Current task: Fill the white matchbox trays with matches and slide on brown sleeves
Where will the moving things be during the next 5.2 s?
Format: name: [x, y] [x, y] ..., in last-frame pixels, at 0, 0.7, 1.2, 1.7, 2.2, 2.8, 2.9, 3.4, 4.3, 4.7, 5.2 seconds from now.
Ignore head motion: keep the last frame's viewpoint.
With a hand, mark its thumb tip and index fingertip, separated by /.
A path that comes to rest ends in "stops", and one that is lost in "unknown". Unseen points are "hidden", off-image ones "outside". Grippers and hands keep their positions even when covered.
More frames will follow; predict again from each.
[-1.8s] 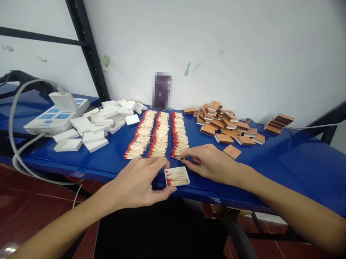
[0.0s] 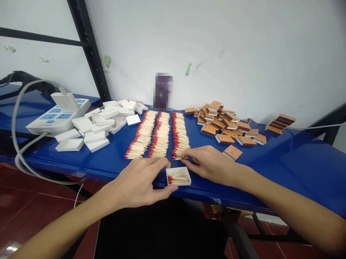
small bunch of red-tipped matches: hidden hidden hidden [182, 162] [183, 163] [178, 176] [178, 176] [178, 177] hidden hidden hidden
right hand: [185, 161]/[180, 161] [184, 162]/[182, 162] [186, 164]/[186, 165] [186, 163]/[183, 161] [190, 166]/[191, 167] [187, 178]/[189, 179] [184, 179]/[188, 180] [184, 177]/[184, 177] [180, 176]/[185, 181] [184, 179]/[182, 182] [185, 176]/[190, 179]

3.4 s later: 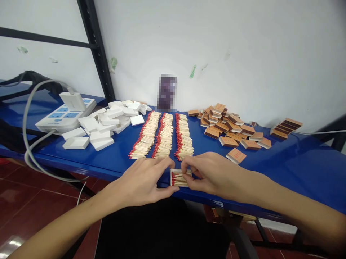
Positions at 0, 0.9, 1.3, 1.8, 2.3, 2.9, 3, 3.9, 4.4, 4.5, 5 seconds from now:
left hand: [175, 187]/[170, 174] [176, 187]/[170, 174] [176, 187]/[171, 173] [176, 188]/[173, 173] [173, 184]/[175, 169] [176, 190]/[172, 174] stops
right hand: [187, 178]/[187, 179] [183, 177]/[188, 183] [187, 180]/[185, 184] [188, 177]/[193, 180] [195, 157]/[193, 159] [191, 162]/[188, 164] [191, 164]/[191, 167] [190, 167]/[183, 161] [192, 166]/[191, 166] stops

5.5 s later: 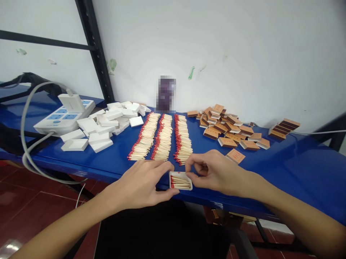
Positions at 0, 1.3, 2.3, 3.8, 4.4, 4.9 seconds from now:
right hand: [190, 175]/[191, 178] [193, 169]/[198, 174] [190, 165]/[189, 166] [188, 161]/[187, 164] [187, 164]/[190, 168] [185, 177]/[187, 178]

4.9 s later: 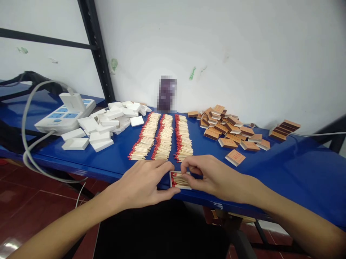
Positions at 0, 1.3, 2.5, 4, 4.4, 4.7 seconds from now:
right hand: [185, 177]/[188, 178] [184, 177]/[189, 178] [187, 160]/[184, 163] [185, 161]/[184, 161] [186, 159]/[183, 160] [186, 159]/[186, 162]

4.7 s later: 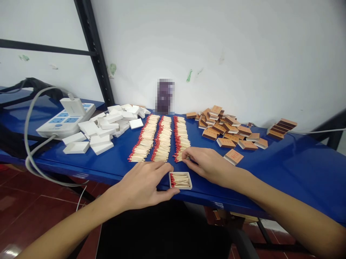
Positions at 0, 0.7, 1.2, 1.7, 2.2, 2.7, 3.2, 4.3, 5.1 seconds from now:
left hand: [176, 189]/[170, 175] [175, 188]/[170, 176] [176, 190]/[170, 177] [177, 190]/[170, 177] [177, 190]/[170, 176] [176, 189]/[170, 177] [175, 185]/[173, 170] [174, 187]/[173, 174] [172, 184]/[179, 175]
right hand: [185, 160]/[185, 163] [186, 159]/[188, 161] [183, 179]/[186, 180] [185, 161]/[181, 162] [187, 163]/[187, 167] [184, 179]/[185, 181] [189, 161]/[189, 164] [187, 175]/[185, 178] [192, 161]/[193, 164]

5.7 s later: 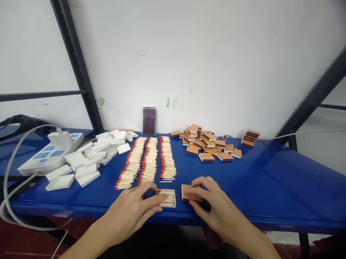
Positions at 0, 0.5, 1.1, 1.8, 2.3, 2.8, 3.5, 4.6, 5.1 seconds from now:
white matchbox tray: [166, 198] [166, 199] [166, 202] [187, 184] hidden hidden hidden hidden hidden
brown matchbox sleeve: [191, 193] [185, 200] [182, 202] [194, 183] [254, 141] [250, 141] [243, 144] stops
white matchbox tray: hidden hidden hidden hidden hidden hidden hidden [94, 151] [130, 172]
left hand: [157, 206]/[168, 196] [159, 206]/[160, 194] [160, 211]/[164, 197] [159, 250]/[165, 193] [161, 235]/[164, 198] [152, 210]/[155, 198] [103, 166]/[100, 154] [109, 154]/[112, 150] [127, 174]/[128, 170]
right hand: [195, 199]/[185, 197] [184, 208]/[179, 199] [182, 215]/[178, 202] [195, 194]/[188, 186] [251, 142]/[250, 142] [248, 142]/[247, 142] [207, 147]/[213, 151] [179, 172]/[180, 177] [179, 177]/[177, 180]

